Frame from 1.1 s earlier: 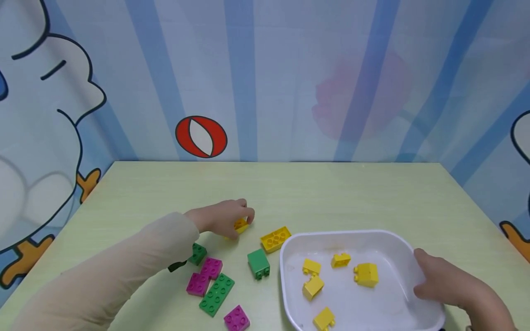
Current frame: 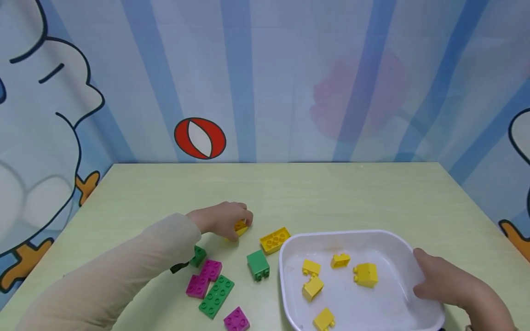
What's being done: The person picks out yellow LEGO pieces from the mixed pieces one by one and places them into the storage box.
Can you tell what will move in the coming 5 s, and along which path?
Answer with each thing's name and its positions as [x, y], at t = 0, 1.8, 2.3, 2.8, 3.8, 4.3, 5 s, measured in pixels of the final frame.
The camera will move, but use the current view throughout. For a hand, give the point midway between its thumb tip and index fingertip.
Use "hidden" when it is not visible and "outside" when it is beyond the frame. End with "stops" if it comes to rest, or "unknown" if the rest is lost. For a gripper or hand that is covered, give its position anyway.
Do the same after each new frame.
long yellow LEGO plate: [236, 229] [281, 223] [296, 225] [314, 230] [351, 265] [357, 274] [351, 284]
left hand: [246, 230] [286, 224] [299, 226] [314, 231] [346, 263] [353, 271] [349, 276]

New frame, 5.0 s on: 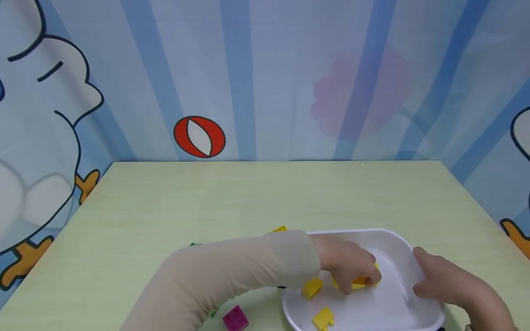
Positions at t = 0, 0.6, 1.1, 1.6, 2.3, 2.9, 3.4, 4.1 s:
long yellow LEGO plate: [350, 283] [346, 281] [343, 282] [340, 283] stops
left hand: [348, 276] [344, 278] [342, 279] [338, 281] [340, 280] [345, 274] [338, 256] [313, 227]

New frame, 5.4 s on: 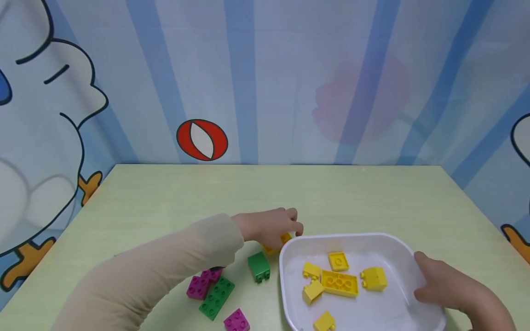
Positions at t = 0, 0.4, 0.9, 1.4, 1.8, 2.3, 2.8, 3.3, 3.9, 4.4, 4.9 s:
long yellow LEGO plate: [277, 243] [280, 243] [280, 243] [280, 243] [281, 240] [285, 233] [289, 227] [303, 227] [332, 238] [352, 263] [356, 290]
left hand: [291, 238] [290, 242] [288, 242] [288, 242] [287, 238] [290, 232] [292, 225] [304, 227] [330, 238] [351, 260] [351, 285]

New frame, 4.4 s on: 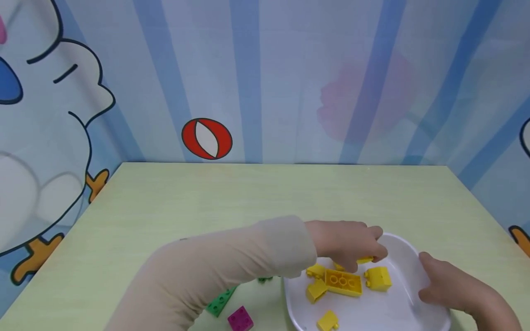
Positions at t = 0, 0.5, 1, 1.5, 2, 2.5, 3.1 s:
long yellow LEGO plate: [356, 263] [360, 291] [363, 308] [364, 318] [364, 322] [362, 324] [356, 320]
left hand: [355, 260] [356, 285] [360, 302] [362, 315] [365, 323] [363, 326] unknown

